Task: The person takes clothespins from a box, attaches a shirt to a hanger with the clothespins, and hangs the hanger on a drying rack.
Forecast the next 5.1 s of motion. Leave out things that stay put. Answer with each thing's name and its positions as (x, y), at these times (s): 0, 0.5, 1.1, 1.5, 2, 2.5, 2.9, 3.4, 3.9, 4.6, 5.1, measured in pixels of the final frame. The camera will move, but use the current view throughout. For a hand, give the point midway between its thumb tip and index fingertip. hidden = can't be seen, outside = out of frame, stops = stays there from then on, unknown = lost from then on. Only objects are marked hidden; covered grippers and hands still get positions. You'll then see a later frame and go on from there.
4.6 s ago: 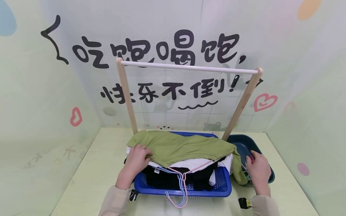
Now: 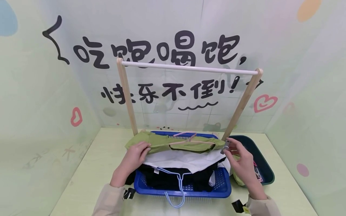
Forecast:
green T-shirt: (181, 145) (181, 145) (173, 146) (172, 146) (189, 146) (189, 147) (190, 146) (189, 146) (193, 145) (184, 146) (185, 146)
pink hanger: (189, 140) (190, 133) (189, 129) (189, 128) (190, 130) (190, 130) (190, 130) (190, 129) (188, 128) stops
gray clothespin: (225, 147) (212, 144) (177, 141) (165, 138) (159, 137) (157, 138) stops
right hand: (220, 145) (207, 142) (173, 139) (159, 136) (153, 134) (151, 136) (151, 138) (151, 137) (161, 137) (187, 140) (215, 145)

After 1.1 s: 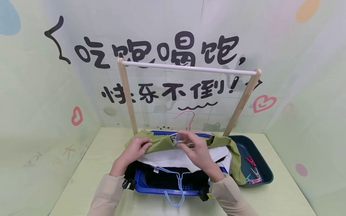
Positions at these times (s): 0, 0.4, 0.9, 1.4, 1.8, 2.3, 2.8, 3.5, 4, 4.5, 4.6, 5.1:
green T-shirt: (173, 145) (172, 146) (188, 146) (188, 146) (190, 145) (189, 145) (193, 144) (184, 146) stops
gray clothespin: (176, 140) (164, 137) (159, 136) (157, 137) stops
right hand: (172, 138) (159, 135) (153, 134) (151, 135) (151, 137) (151, 136) (160, 136) (186, 139) (214, 145) (236, 152) (239, 154) (250, 162)

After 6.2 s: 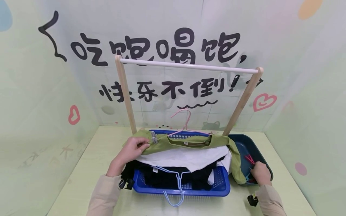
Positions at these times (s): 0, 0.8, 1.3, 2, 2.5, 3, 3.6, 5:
gray clothespin: hidden (255, 161) (256, 155) (249, 144) (239, 137) (227, 132) (223, 132) (220, 134)
right hand: (249, 170) (252, 160) (251, 154) (243, 142) (235, 135) (224, 130) (220, 130) (219, 136)

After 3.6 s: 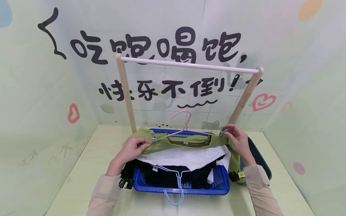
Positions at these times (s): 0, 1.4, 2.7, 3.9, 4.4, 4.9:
green T-shirt: (184, 146) (185, 146) (195, 134) (213, 128) (214, 130) (215, 130)
pink hanger: (186, 128) (186, 129) (197, 109) (223, 85) (222, 90) (220, 94)
gray clothespin: (154, 138) (154, 138) (163, 112) (187, 87) (188, 91) (189, 93)
gray clothespin: (223, 132) (220, 133) (240, 127) (265, 117) (263, 122) (262, 124)
left hand: (145, 146) (145, 146) (155, 117) (176, 93) (177, 98) (179, 99)
right hand: (220, 130) (219, 136) (239, 132) (263, 123) (262, 128) (261, 129)

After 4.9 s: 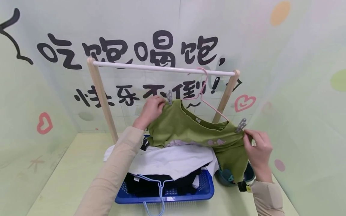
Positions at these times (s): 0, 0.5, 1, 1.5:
left hand: (161, 103) (162, 100) (160, 99) (155, 112)
right hand: (240, 131) (240, 131) (242, 131) (246, 137)

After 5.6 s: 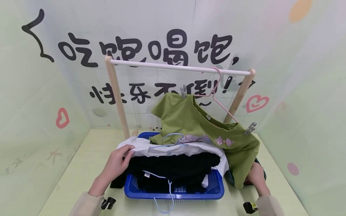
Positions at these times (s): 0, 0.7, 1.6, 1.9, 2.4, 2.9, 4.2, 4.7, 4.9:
light blue hanger: (176, 143) (176, 134) stops
teal clothespin: hidden (255, 163) (222, 156) (209, 153) (188, 148) (163, 148) (137, 145) (135, 143) (135, 143)
right hand: (243, 168) (249, 163) (219, 154) (205, 151) (184, 147) (159, 146) (131, 143) stops

